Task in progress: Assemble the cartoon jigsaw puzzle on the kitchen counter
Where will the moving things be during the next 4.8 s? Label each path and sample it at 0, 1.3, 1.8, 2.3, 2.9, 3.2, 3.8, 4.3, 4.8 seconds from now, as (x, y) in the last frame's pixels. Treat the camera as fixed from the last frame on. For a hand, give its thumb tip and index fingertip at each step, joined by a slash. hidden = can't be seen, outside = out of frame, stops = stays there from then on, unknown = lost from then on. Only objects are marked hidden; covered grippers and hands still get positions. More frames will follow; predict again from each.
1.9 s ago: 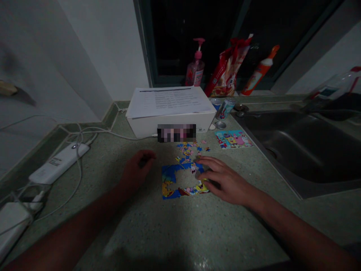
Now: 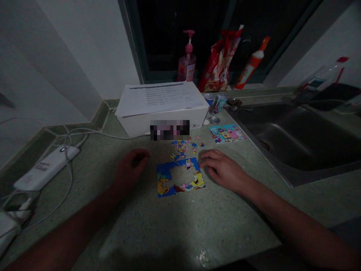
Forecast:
right hand: (209, 166)/(199, 169) (208, 156)/(200, 155) (204, 145)/(195, 142) (204, 148)/(196, 142) (209, 148)/(197, 142) (205, 148)/(196, 147) (205, 149)/(196, 150) (209, 150)/(197, 149) (202, 150)/(196, 149)

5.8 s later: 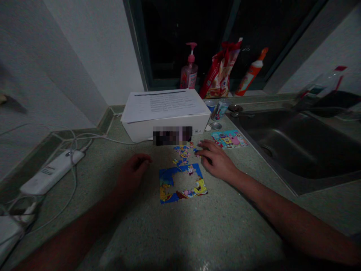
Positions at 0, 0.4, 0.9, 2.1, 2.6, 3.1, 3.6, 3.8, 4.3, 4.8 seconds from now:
right hand: (204, 157)/(195, 155) (202, 157)/(196, 157) (204, 158)/(198, 156) (203, 157)/(199, 156) (203, 158)/(200, 157) (203, 159)/(200, 158) (203, 159)/(201, 158) (203, 159)/(201, 158) (204, 159)/(202, 160) (203, 158)/(200, 159)

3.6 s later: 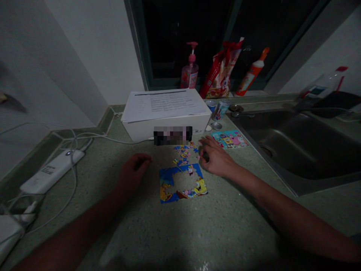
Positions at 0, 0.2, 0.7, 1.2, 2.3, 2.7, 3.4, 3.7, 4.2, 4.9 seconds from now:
yellow jigsaw piece: (200, 157) (200, 157) (199, 156) (199, 158) (199, 154) (189, 167) (184, 185) (184, 192) (163, 170) (165, 167)
left hand: (149, 161)/(149, 160) (149, 161)/(149, 160) (149, 161)/(149, 161) (149, 162)/(149, 160) (149, 162)/(151, 161) (165, 178)/(168, 174) (177, 198)/(187, 195) (176, 193)/(183, 192) (162, 172)/(162, 170) (159, 169)/(159, 167)
right hand: (203, 159)/(201, 158) (203, 159)/(201, 158) (204, 159)/(203, 161) (203, 158)/(200, 159) (202, 157)/(200, 159) (192, 167)/(191, 171) (186, 190)/(187, 191) (184, 188)/(185, 189) (210, 157)/(208, 159) (217, 152)/(215, 153)

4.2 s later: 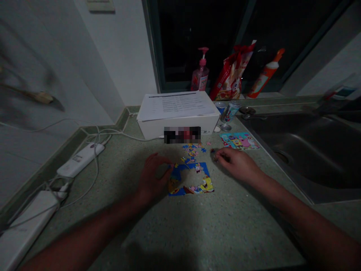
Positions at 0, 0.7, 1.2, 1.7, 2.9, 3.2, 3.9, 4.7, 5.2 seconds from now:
yellow jigsaw piece: (172, 166) (174, 163) (173, 162) (177, 168) (202, 181) stops
left hand: (171, 167)/(171, 165) (168, 164)/(168, 162) (167, 162)/(168, 161) (174, 168)/(175, 167) (196, 182)/(201, 183) stops
right hand: (218, 157)/(216, 159) (225, 152)/(223, 154) (223, 155)/(220, 157) (218, 162)/(215, 163) (210, 182)/(205, 184) (210, 183)/(205, 185) (211, 181)/(207, 183) (210, 182)/(207, 184) (210, 183)/(207, 185)

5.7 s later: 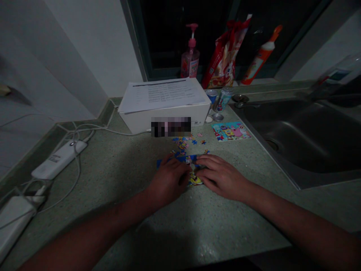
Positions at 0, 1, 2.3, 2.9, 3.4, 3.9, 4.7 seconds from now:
yellow jigsaw piece: (192, 173) (187, 170) (200, 147) (200, 149) (199, 150) hidden hidden
left hand: (187, 173)/(191, 175) (179, 168)/(183, 165) (145, 154)/(147, 152) (145, 155)/(148, 153) stops
right hand: (200, 175)/(197, 178) (189, 170)/(189, 171) (204, 148)/(203, 150) (204, 151)/(201, 152) (203, 152)/(198, 153) (179, 152)/(173, 152) (178, 152)/(174, 152)

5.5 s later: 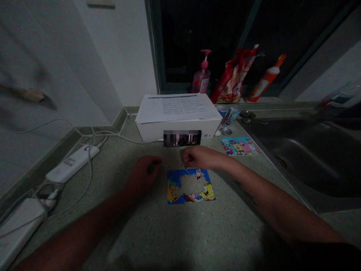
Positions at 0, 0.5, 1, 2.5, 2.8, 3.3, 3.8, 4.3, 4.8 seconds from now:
multicolored jigsaw piece: (184, 164) (176, 169) (171, 171) (171, 171) (176, 175) (202, 186) (202, 187) stops
left hand: (157, 165)/(160, 163) (164, 173)/(169, 170) (167, 175)/(172, 173) (167, 174)/(169, 170) (173, 177)/(175, 173) (195, 190)/(202, 186) stops
right hand: (188, 165)/(187, 166) (179, 171)/(177, 169) (171, 174)/(171, 170) (197, 160)/(194, 158) (218, 169)/(215, 169) (215, 172)/(212, 172) (215, 174)/(212, 175) (215, 174)/(211, 175) (211, 188)/(206, 190)

